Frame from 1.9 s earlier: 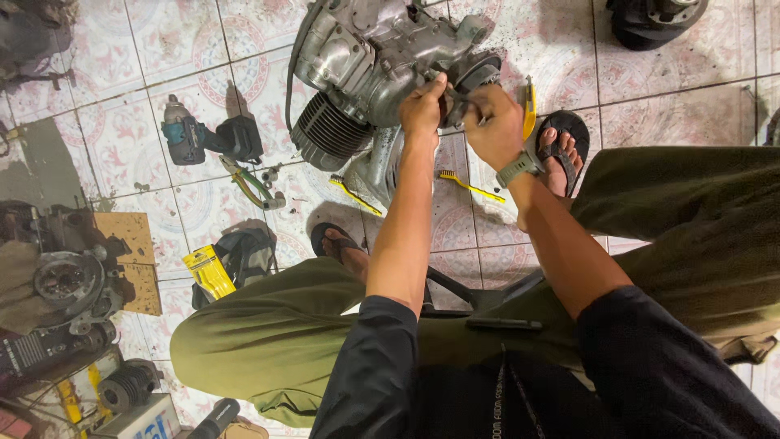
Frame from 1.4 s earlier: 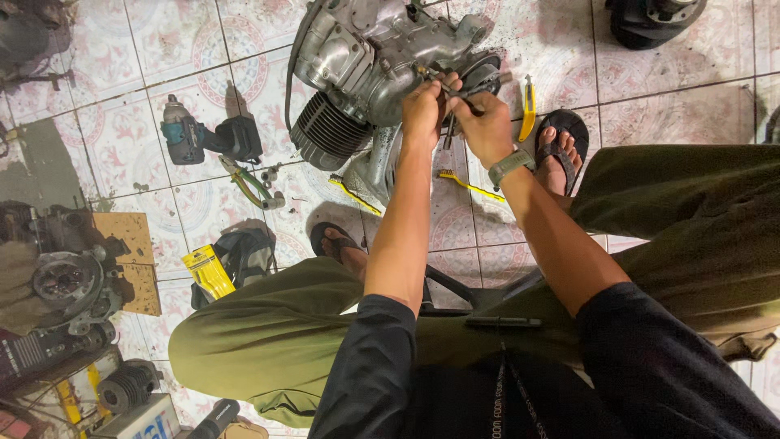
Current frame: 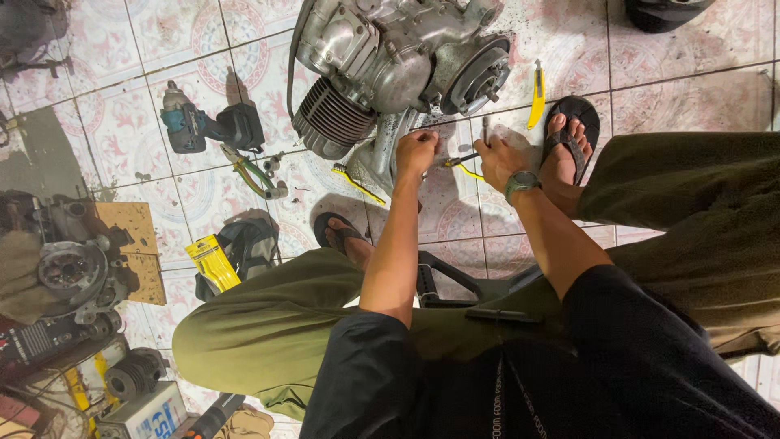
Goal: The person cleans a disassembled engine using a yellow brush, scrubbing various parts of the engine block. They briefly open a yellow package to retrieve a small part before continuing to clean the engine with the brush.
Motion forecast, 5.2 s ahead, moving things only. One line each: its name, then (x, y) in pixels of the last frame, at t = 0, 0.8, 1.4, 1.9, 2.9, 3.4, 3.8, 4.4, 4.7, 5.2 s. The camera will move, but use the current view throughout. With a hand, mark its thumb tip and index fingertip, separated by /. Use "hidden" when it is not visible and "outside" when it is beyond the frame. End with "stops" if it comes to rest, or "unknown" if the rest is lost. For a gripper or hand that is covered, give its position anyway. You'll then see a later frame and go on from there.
small metal bolt: hidden hidden hidden hidden hidden hidden hidden (419, 77) (419, 88) (401, 121)
left hand: (441, 137)/(442, 140) (412, 119)/(413, 120) (389, 106)/(396, 109) (388, 109)/(397, 110) (391, 107)/(398, 107) (403, 86)/(406, 86) (404, 79)/(407, 77) (410, 74)/(409, 60) (412, 87)/(413, 86) (391, 145)/(389, 146)
right hand: (485, 160)/(480, 148) (442, 135)/(447, 128) (425, 48)/(430, 51) (429, 43)/(444, 65) (427, 45)/(431, 61) (428, 47)/(428, 56) (426, 53)/(431, 57) (426, 77)/(429, 70) (425, 89)/(424, 78) (481, 169)/(486, 162)

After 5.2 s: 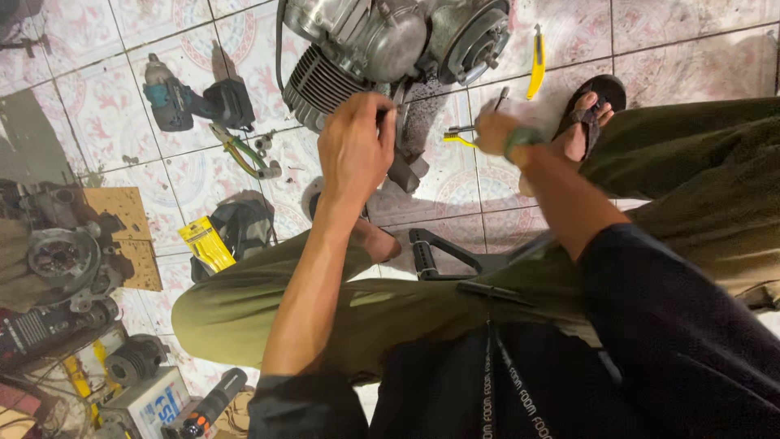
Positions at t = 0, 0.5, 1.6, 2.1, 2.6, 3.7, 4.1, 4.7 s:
yellow wire brush: (466, 141) (460, 151) (419, 127) (371, 122) (375, 114) (359, 111) (347, 109) (373, 113)
small metal bolt: (401, 82) (378, 126) (363, 117) (371, 119) (368, 123) (384, 129) (384, 128) (378, 129)
left hand: (390, 109)/(389, 109) (373, 134)/(373, 125) (361, 123)/(361, 121) (371, 129)/(366, 122) (366, 133)/(362, 125) (378, 142)/(373, 126) (376, 137)/(377, 125) (371, 132)/(378, 120)
right hand: (481, 142)/(485, 135) (476, 162)/(473, 146) (464, 142)/(457, 126) (431, 130)/(422, 122) (444, 120)/(438, 109) (439, 123)/(437, 109) (439, 125)/(436, 113) (440, 128)/(441, 123)

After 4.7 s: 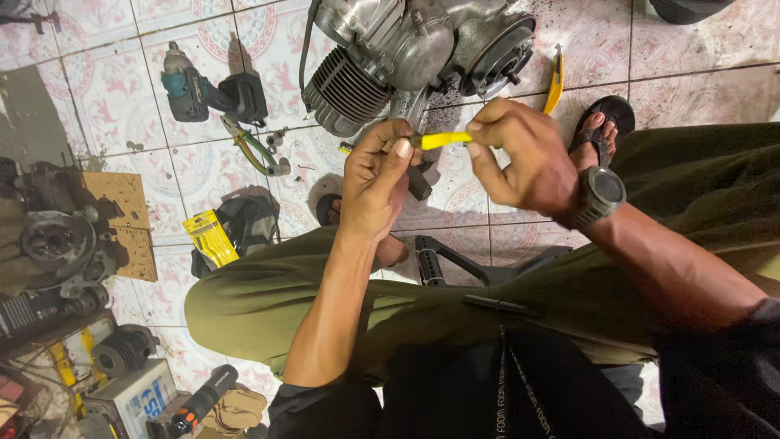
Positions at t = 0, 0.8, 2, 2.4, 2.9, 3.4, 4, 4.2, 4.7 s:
yellow wire brush: (462, 137) (472, 128) (461, 131) (473, 124) (477, 110) (469, 128) (477, 126) (469, 136) (484, 120)
left hand: (407, 143)/(413, 132) (409, 148)/(415, 136) (406, 131)/(415, 146) (401, 137)/(408, 148) (408, 135)/(415, 146) (414, 144)/(423, 147) (416, 147)/(420, 149) (406, 138)/(410, 158) (413, 146)/(420, 148)
right hand: (473, 143)/(474, 139) (486, 134)/(490, 135) (471, 138)/(473, 132) (480, 129)/(484, 124) (486, 118)/(488, 115) (479, 135)/(482, 131) (491, 126)/(498, 132) (479, 136)/(487, 140) (497, 120)/(511, 123)

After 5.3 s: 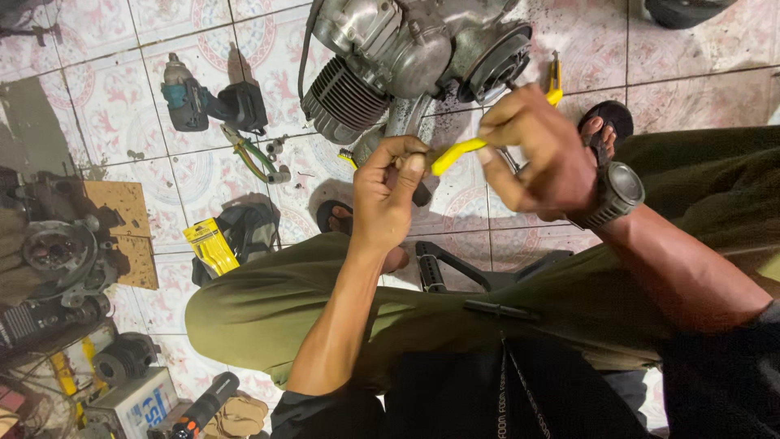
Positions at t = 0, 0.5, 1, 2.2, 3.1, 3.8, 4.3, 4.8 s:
yellow wire brush: (475, 144) (488, 126) (482, 125) (466, 148) (464, 145) (485, 125) (473, 140) (472, 148)
small metal bolt: (429, 156) (426, 154) (425, 152) (403, 136) (416, 152) (425, 158) stops
left hand: (420, 159)/(425, 153) (416, 159)/(419, 152) (412, 157)/(420, 154) (397, 149)/(396, 142) (410, 154)/(415, 145) (411, 158)/(416, 153) (418, 160)/(429, 164) (417, 159)/(428, 156)
right hand: (486, 145)/(493, 144) (500, 130)/(506, 126) (488, 131)/(493, 126) (464, 153)/(475, 147) (467, 150)/(470, 141) (488, 130)/(503, 124) (473, 142)/(487, 144) (475, 152)/(489, 155)

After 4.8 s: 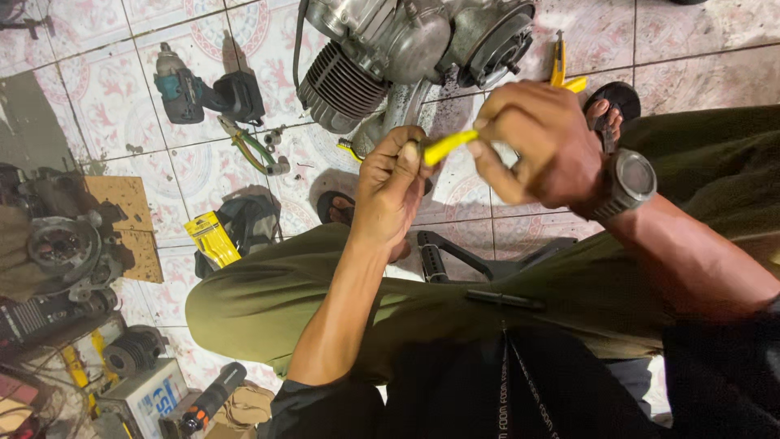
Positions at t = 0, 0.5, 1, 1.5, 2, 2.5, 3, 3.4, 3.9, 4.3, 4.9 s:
yellow wire brush: (470, 135) (481, 116) (462, 135) (453, 141) (452, 137) (453, 142) (451, 134) (443, 140) (451, 140) (459, 138) (452, 136)
small metal bolt: (422, 145) (421, 134) (406, 122) (402, 121) (407, 122) (398, 125) (402, 125) (400, 127) (389, 128) (400, 128) (405, 135)
left hand: (413, 148)/(425, 145) (409, 139)/(415, 149) (397, 133)/(397, 131) (391, 131)/(391, 126) (400, 130)/(398, 127) (387, 138)/(391, 138) (395, 134)/(398, 140) (396, 137)/(402, 146) (380, 134)/(388, 153) (386, 129)/(397, 153) (389, 134)/(397, 160)
right hand: (474, 139)/(489, 142) (490, 119)/(505, 124) (460, 141)/(476, 138) (449, 151)/(464, 145) (450, 142)/(466, 137) (452, 147)/(467, 142) (448, 139)/(464, 134) (445, 147)/(458, 141) (450, 144)/(463, 138) stops

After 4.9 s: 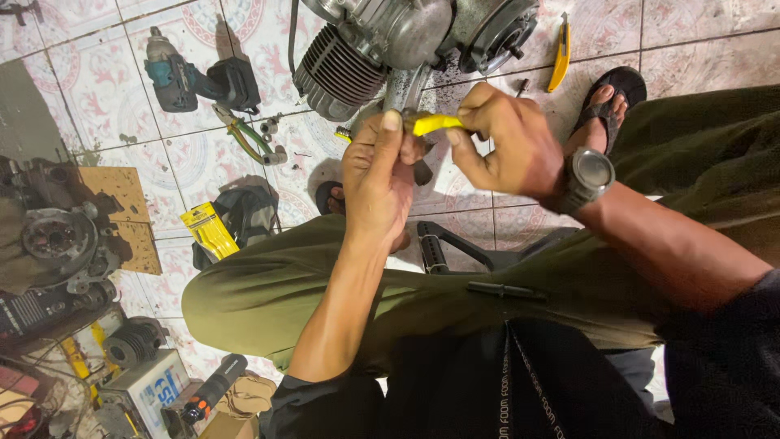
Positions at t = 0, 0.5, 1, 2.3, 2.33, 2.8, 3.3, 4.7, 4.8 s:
yellow wire brush: (456, 122) (485, 116) (469, 130) (475, 105) (476, 105) (477, 104) (455, 118) (473, 120) (470, 127)
small metal bolt: (407, 121) (411, 140) (416, 137) (424, 110) (424, 110) (421, 111) (410, 109) (423, 110) (421, 115)
left hand: (391, 119)/(399, 147) (400, 138)/(415, 146) (406, 135)/(417, 138) (418, 126)/(419, 115) (416, 126)/(419, 116) (409, 122)/(419, 123) (407, 120)/(410, 126) (412, 125)/(415, 122) (412, 123)/(414, 118)
right hand: (453, 131)/(473, 123) (481, 124)/(500, 104) (474, 133)/(494, 139) (469, 110)/(486, 102) (471, 109)/(487, 100) (472, 111)/(488, 100) (454, 124)/(469, 120) (467, 118)/(485, 123) (463, 126)/(479, 133)

